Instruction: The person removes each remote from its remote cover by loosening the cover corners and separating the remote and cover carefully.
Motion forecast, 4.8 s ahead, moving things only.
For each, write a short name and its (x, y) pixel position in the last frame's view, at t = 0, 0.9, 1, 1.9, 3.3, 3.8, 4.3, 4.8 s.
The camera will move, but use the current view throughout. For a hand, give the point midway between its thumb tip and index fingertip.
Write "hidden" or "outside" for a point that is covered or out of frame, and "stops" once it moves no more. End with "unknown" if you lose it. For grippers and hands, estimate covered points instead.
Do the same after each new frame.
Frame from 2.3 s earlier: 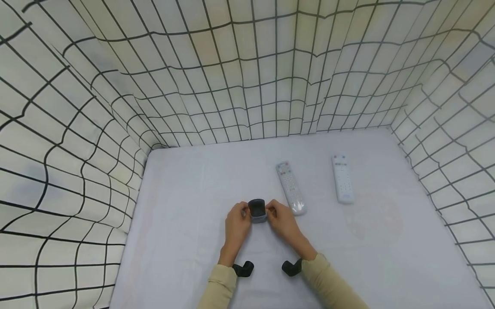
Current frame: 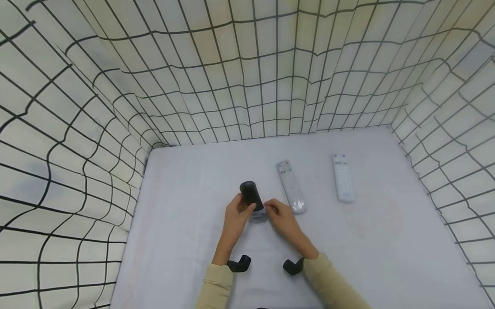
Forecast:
black remote control: (252, 197) (241, 192) (240, 192) (240, 193) (241, 191) (243, 191) (243, 194) (246, 195)
small translucent remote cover: (260, 214) (259, 200) (259, 198) (259, 196) (261, 196) (262, 198) (263, 202) (265, 202)
left hand: (245, 198) (230, 189) (229, 189) (229, 189) (231, 187) (229, 186) (222, 183) (224, 185)
right hand: (256, 206) (258, 206) (255, 207) (256, 206) (261, 192) stops

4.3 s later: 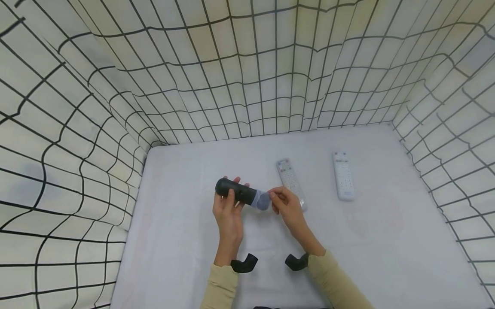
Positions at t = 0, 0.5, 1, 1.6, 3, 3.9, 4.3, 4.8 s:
small translucent remote cover: (262, 201) (264, 201) (268, 199) (269, 197) (272, 193) (270, 187) stops
right hand: (260, 193) (262, 194) (265, 192) (265, 188) (270, 184) (270, 191) stops

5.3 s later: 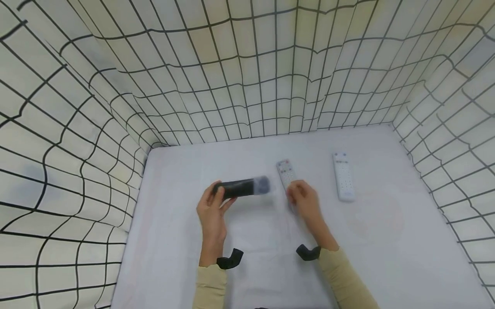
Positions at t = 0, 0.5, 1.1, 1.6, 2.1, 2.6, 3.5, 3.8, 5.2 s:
black remote control: (241, 188) (202, 186) (220, 188) (236, 191) (244, 193) stops
small translucent remote cover: (262, 185) (225, 179) (245, 185) (261, 190) (267, 192) (267, 192) (269, 194) (270, 194) (272, 192)
left hand: (209, 184) (174, 185) (193, 184) (210, 186) (218, 186) stops
right hand: (282, 188) (299, 181) (274, 183) (261, 186) (264, 188) (265, 189) (267, 189) (268, 189) (271, 187)

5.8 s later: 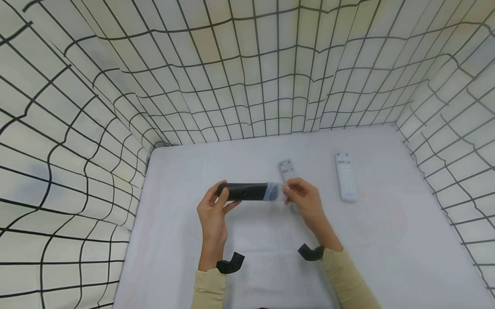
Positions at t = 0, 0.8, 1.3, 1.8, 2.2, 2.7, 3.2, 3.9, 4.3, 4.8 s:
black remote control: (247, 191) (246, 191) (245, 191) (245, 190) (236, 188) (199, 191) (187, 199) (187, 209) (189, 208) (192, 207)
small translucent remote cover: (275, 191) (276, 191) (276, 191) (277, 190) (288, 186) (314, 187) (310, 176) (269, 148) (253, 143) (249, 153)
left hand: (220, 184) (218, 184) (217, 184) (217, 184) (203, 183) (167, 190) (154, 202) (153, 212) (156, 210) (160, 208)
right hand: (274, 187) (275, 187) (275, 187) (276, 187) (288, 183) (313, 183) (306, 171) (265, 143) (249, 139) (245, 147)

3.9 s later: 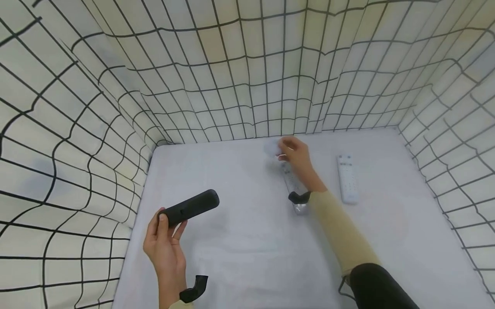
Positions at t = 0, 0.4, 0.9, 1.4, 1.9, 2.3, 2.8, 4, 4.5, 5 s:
black remote control: (190, 208) (192, 206) (195, 205) (198, 205) (198, 204) (202, 201) (213, 194) (252, 199) (255, 198) (258, 198)
small translucent remote cover: (272, 149) (257, 143) (252, 153) stops
left hand: (156, 210) (159, 208) (163, 207) (166, 206) (166, 205) (170, 202) (183, 197) (246, 214) (247, 213) (228, 198)
right hand: (269, 143) (252, 139) (247, 148) (243, 150) (247, 148) (252, 154) (255, 172) (250, 189) (253, 188) (255, 185)

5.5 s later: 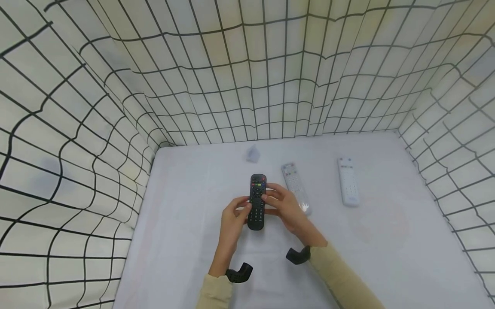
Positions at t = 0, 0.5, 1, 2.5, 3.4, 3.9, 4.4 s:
black remote control: (257, 202) (250, 193) (242, 189) stops
left hand: (241, 199) (234, 191) (226, 188) (231, 189) (277, 201) (284, 204) (288, 205)
right hand: (253, 190) (244, 183) (237, 180) (248, 184) (293, 190) (299, 197) (298, 199)

